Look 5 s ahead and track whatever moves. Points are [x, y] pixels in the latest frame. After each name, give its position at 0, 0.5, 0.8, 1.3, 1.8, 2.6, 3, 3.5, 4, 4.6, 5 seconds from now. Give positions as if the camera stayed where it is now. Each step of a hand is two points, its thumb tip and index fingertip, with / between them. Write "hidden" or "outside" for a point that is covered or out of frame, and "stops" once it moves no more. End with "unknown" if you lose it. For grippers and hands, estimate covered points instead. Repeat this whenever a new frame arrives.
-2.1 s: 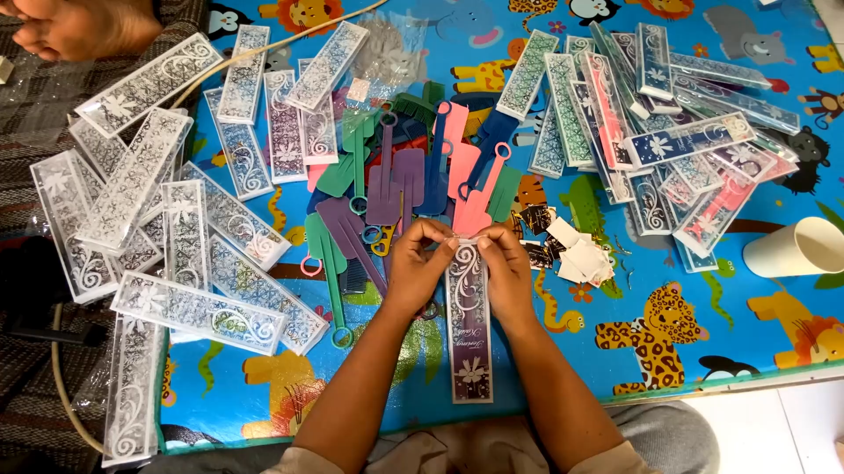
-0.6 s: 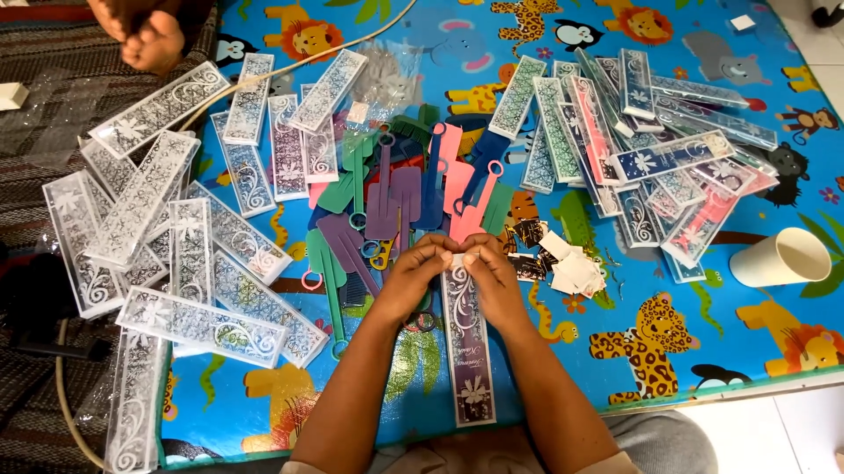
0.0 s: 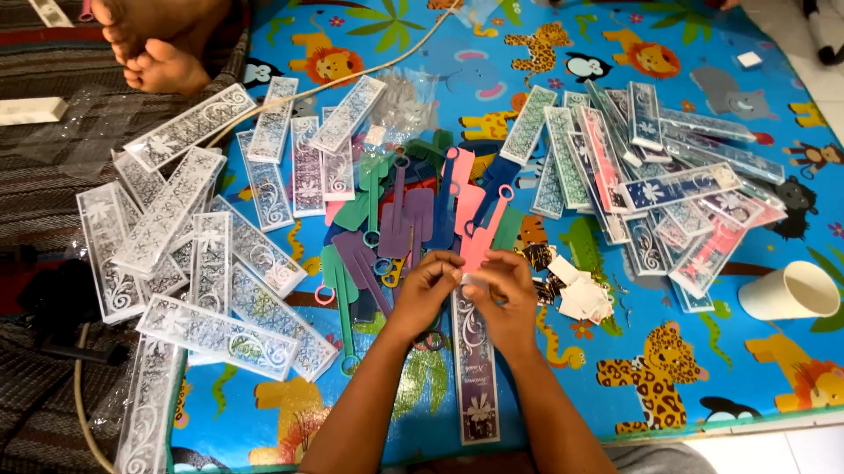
clear patterned box with purple fan: [476, 362] [473, 360] [473, 361] [457, 364] [453, 363] [451, 345] [448, 346] [455, 349] [453, 356] [496, 356] [480, 355]
left hand: [457, 273]/[457, 288] [470, 297]/[469, 286] [468, 297]/[462, 287] [463, 288]/[456, 287] [465, 288]/[462, 283] [465, 277]/[464, 260] [454, 275]/[456, 263] [448, 262]/[447, 272] [453, 260]/[451, 276] [473, 275]/[472, 260] [460, 267]/[467, 268]
right hand: [464, 286]/[471, 271] [463, 284]/[468, 271] [460, 283]/[466, 272] [463, 284]/[463, 273] [471, 281]/[469, 279] [482, 272]/[486, 259] [472, 273]/[473, 260] [472, 277]/[471, 259] [471, 273]/[464, 266] [486, 264]/[485, 253] [479, 266]/[471, 256]

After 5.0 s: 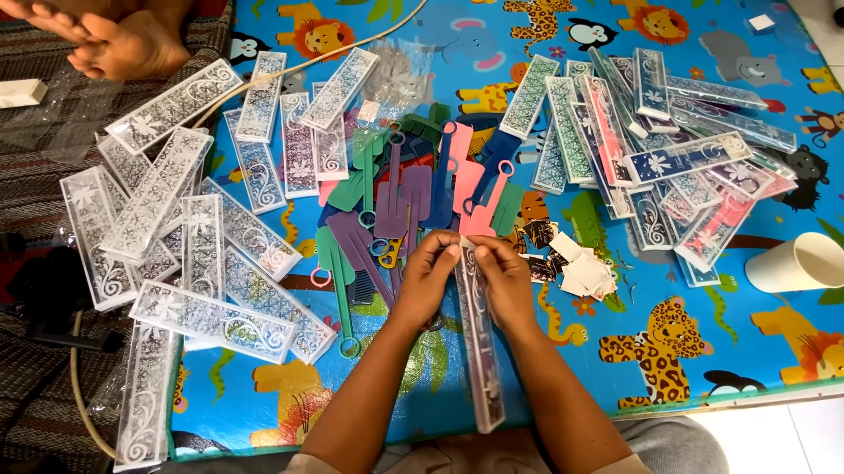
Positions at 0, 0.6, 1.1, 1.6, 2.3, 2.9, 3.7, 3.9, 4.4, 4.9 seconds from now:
clear patterned box with purple fan: [479, 336] [454, 334] [452, 336] [450, 336] [443, 338] [455, 339] [467, 335] [471, 334] [478, 333] [485, 344]
left hand: [456, 247]/[464, 248] [448, 246]/[466, 250] [449, 244]/[467, 251] [450, 244]/[465, 247] [448, 248]/[467, 253] [444, 248]/[456, 254] [460, 246]/[455, 258] [464, 251]/[459, 254] [461, 249]/[458, 256] [456, 258]/[456, 267]
right hand: [476, 246]/[468, 235] [474, 249]/[470, 244] [474, 249]/[471, 246] [475, 250]/[471, 247] [478, 253]/[469, 250] [486, 250]/[480, 251] [480, 248]/[479, 259] [481, 248]/[478, 259] [487, 248]/[488, 259] [482, 253]/[485, 262]

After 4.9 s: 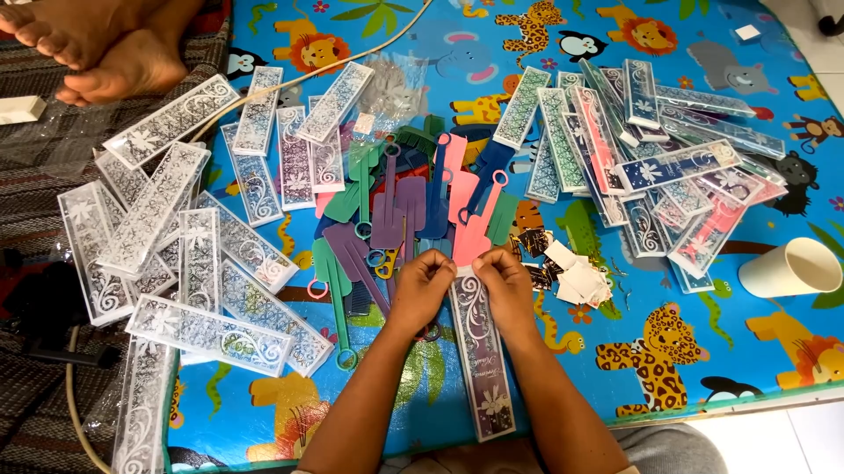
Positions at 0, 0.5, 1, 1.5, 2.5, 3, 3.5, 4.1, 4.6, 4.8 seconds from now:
clear patterned box with purple fan: [481, 353] [486, 329] [505, 376] [500, 382] [502, 371] [504, 369] [496, 376] [494, 268] [471, 254] [466, 261]
left hand: [451, 267]/[452, 276] [483, 301]/[479, 295] [505, 387]/[484, 374] [503, 380]/[482, 386] [492, 387]/[493, 380] [489, 382]/[495, 368] [499, 392]/[499, 378] [483, 288]/[492, 267] [476, 256]/[470, 237] [472, 248]/[469, 230]
right hand: [477, 262]/[480, 271] [525, 315]/[525, 308] [532, 388]/[533, 384] [530, 382]/[546, 380] [527, 385]/[516, 368] [509, 382]/[513, 363] [512, 391]/[511, 372] [490, 291]/[494, 267] [487, 250]/[486, 233] [489, 243]/[481, 227]

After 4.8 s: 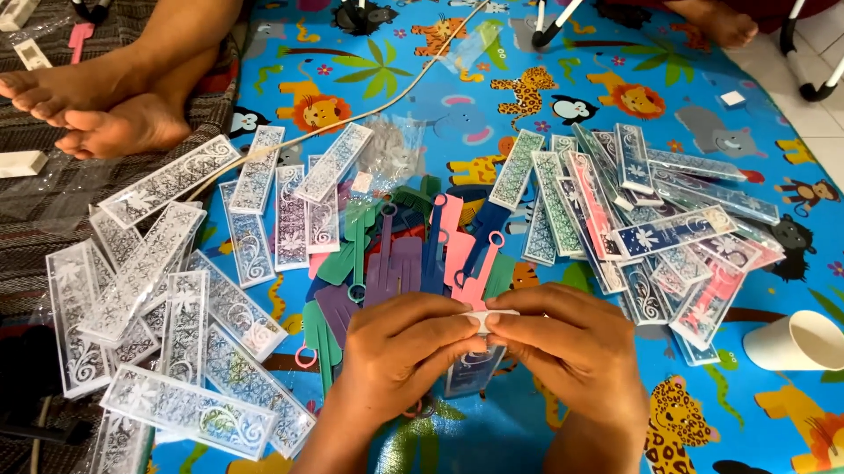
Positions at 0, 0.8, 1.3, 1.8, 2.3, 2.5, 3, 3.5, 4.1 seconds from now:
clear patterned box with purple fan: [475, 358] [474, 395] [479, 352] [488, 356] [479, 371] [477, 368] [486, 340] [478, 344] [481, 351]
left hand: [481, 345]/[478, 325] [484, 367]/[475, 351] [479, 369]/[469, 354] [477, 369]/[470, 352] [476, 357]/[468, 347] [474, 352]/[470, 342] [469, 355]/[462, 345] [485, 359]/[477, 317] [488, 361]/[482, 338]
right hand: [498, 336]/[491, 320] [494, 361]/[487, 349] [506, 368]/[495, 341] [507, 360]/[512, 340] [509, 352]/[500, 336] [510, 347]/[500, 336] [502, 349]/[499, 311] [503, 357]/[494, 328] [501, 357]/[492, 330]

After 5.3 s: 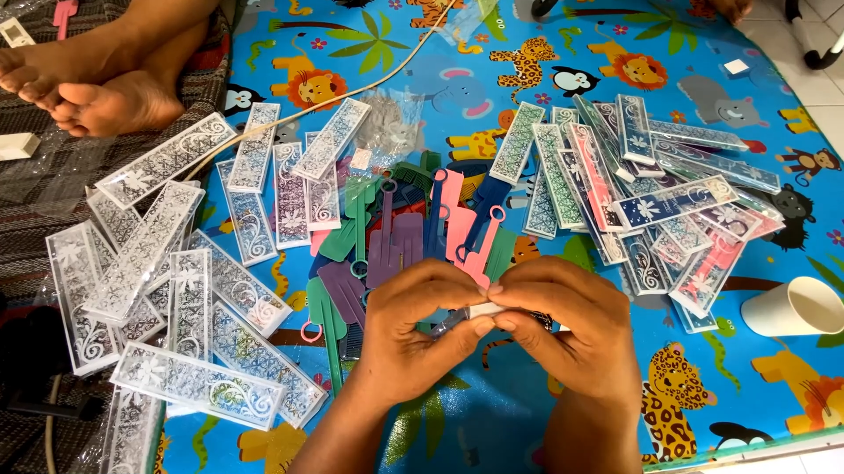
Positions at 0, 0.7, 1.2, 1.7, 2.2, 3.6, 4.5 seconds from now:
clear patterned box with purple fan: [483, 313] [482, 315] [453, 296] [453, 298] [540, 190] [460, 160] [472, 140]
left hand: [493, 320]/[491, 299] [491, 313]/[490, 286] [459, 285]/[464, 282] [461, 283]/[463, 290] [398, 268]/[371, 205] [376, 261]/[350, 203] [377, 259]/[351, 203]
right hand: [500, 317]/[493, 293] [501, 308]/[491, 281] [474, 320]/[473, 289] [466, 312]/[474, 296] [649, 218]/[685, 204] [536, 237]/[570, 204] [558, 241]/[604, 218]

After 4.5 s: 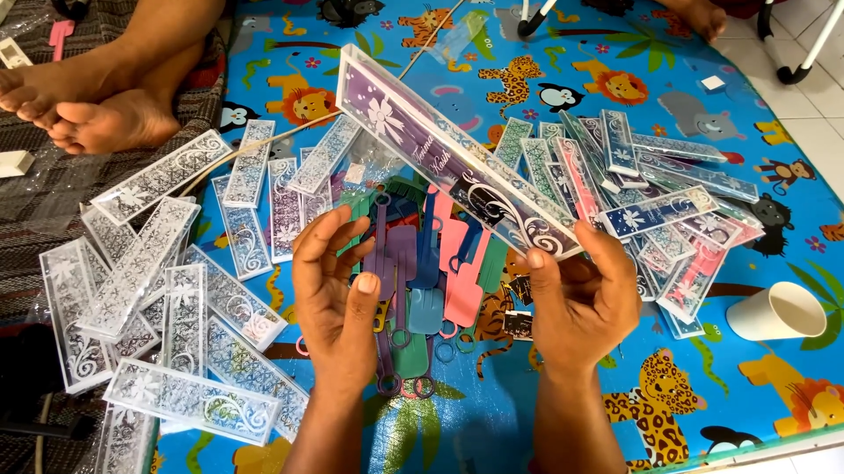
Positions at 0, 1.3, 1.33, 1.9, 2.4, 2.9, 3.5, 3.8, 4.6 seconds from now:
clear patterned box with purple fan: [455, 158] [478, 303] [478, 295] [452, 290] [466, 313] [469, 333] [478, 360] stops
left hand: [363, 276]/[338, 221] [409, 289]/[418, 254] [418, 292]/[425, 257] [457, 303]/[450, 268] [457, 303]/[447, 285] [462, 312]/[468, 286] [467, 316]/[466, 305] stops
right hand: [540, 254]/[583, 232] [479, 296]/[477, 265] [478, 297]/[474, 268] [470, 293]/[464, 270] [473, 305]/[467, 282] [475, 312]/[473, 293] [480, 320]/[483, 310] [476, 322]/[479, 309] [479, 320]/[475, 308]

